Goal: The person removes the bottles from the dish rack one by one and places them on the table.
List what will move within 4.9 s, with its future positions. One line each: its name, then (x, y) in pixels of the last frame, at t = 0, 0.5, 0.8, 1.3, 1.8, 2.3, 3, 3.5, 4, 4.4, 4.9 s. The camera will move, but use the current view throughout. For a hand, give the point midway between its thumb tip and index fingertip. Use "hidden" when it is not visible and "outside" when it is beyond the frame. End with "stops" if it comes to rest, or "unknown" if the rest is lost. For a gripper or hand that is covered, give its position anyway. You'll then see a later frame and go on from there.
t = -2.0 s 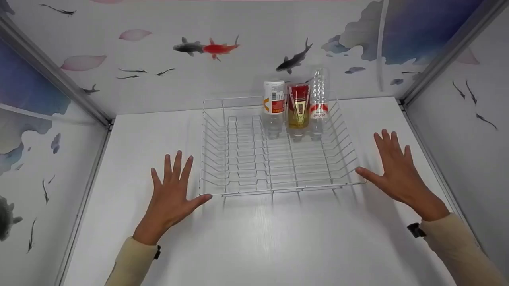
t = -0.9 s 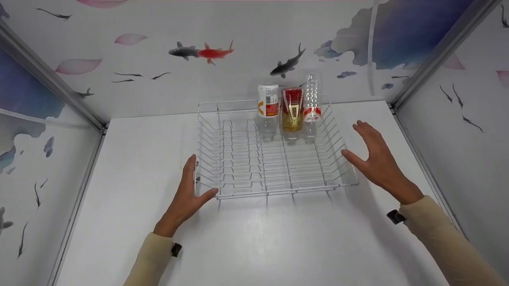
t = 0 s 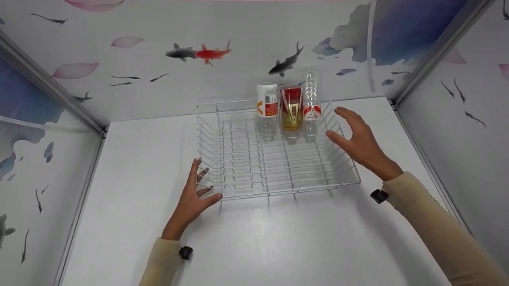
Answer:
clear plastic bottle with red and white label: (312, 106) (312, 106) (312, 106) (312, 106) (312, 106) (312, 104) (314, 99) (315, 92) (310, 94) (306, 102) (299, 115)
right hand: (334, 122) (326, 111) (322, 106) (320, 103) (317, 103) (315, 104) (316, 102) (317, 95) (314, 100) (311, 109) (307, 124)

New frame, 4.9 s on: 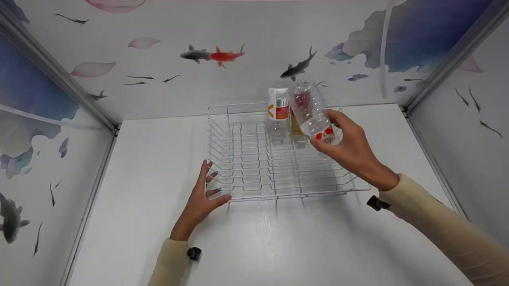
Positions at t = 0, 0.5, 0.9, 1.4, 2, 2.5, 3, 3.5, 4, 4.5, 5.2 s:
clear plastic bottle with red and white label: (313, 119) (303, 140) (296, 157) (292, 164) (290, 167) (288, 175) (281, 181) (278, 185) (277, 187) stops
left hand: (224, 177) (224, 178) (223, 178) (222, 178) (223, 178) (229, 174) (249, 174) (267, 180) (275, 187) (275, 192) (274, 193)
right hand: (319, 128) (310, 152) (303, 165) (302, 169) (299, 173) (299, 178) (294, 184) (290, 188) (288, 193) stops

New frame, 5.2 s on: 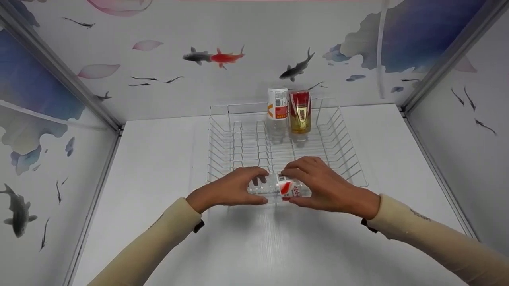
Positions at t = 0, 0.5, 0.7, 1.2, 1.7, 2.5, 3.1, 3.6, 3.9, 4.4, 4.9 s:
clear plastic bottle with red and white label: (275, 187) (277, 187) (275, 182) (258, 169) (222, 159) (179, 156) (177, 163) (182, 164) (182, 164) (182, 161) (181, 160)
left hand: (273, 189) (274, 190) (269, 187) (250, 178) (222, 169) (187, 168) (186, 173) (188, 172) (189, 171) stops
right hand: (287, 189) (289, 188) (294, 180) (314, 148) (327, 138) (332, 136) (330, 134) (328, 133) stops

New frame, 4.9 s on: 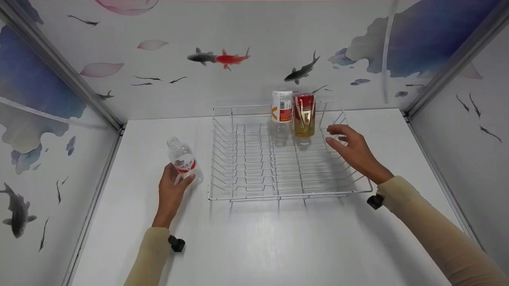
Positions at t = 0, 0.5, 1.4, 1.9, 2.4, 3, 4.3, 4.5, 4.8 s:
left hand: (191, 169) (190, 169) (189, 183) (210, 185) (220, 183) (225, 181) stops

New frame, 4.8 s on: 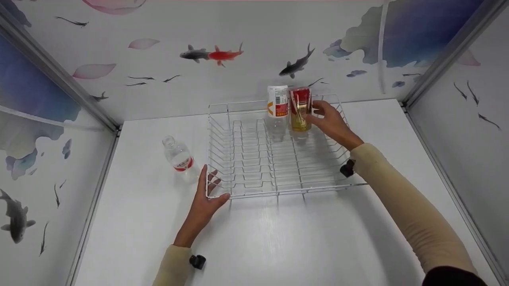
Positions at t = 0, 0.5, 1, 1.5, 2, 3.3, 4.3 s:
bottle with red and gold label: (300, 113) (300, 113) (300, 113) (306, 110) (319, 104) (332, 121) (332, 127)
right hand: (310, 111) (308, 113) (306, 114) (310, 112) (323, 108) (336, 124) (337, 131)

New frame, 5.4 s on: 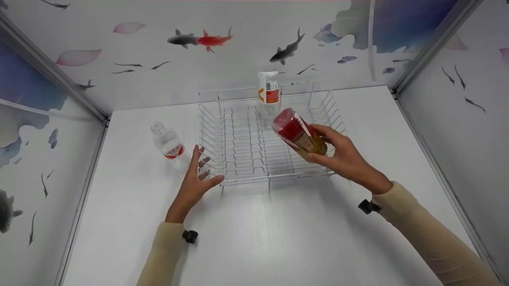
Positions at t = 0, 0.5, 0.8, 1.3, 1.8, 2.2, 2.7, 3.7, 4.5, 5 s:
bottle with red and gold label: (301, 136) (293, 147) (288, 151) (282, 155) (279, 160) (277, 164) (273, 173) (271, 181) (268, 182) (253, 174)
left hand: (216, 161) (215, 161) (215, 162) (216, 163) (223, 162) (241, 164) (252, 168) (272, 183) (270, 186) (255, 177)
right hand: (309, 143) (303, 153) (298, 157) (293, 161) (290, 165) (287, 169) (282, 175) (278, 183) (279, 185) (293, 156)

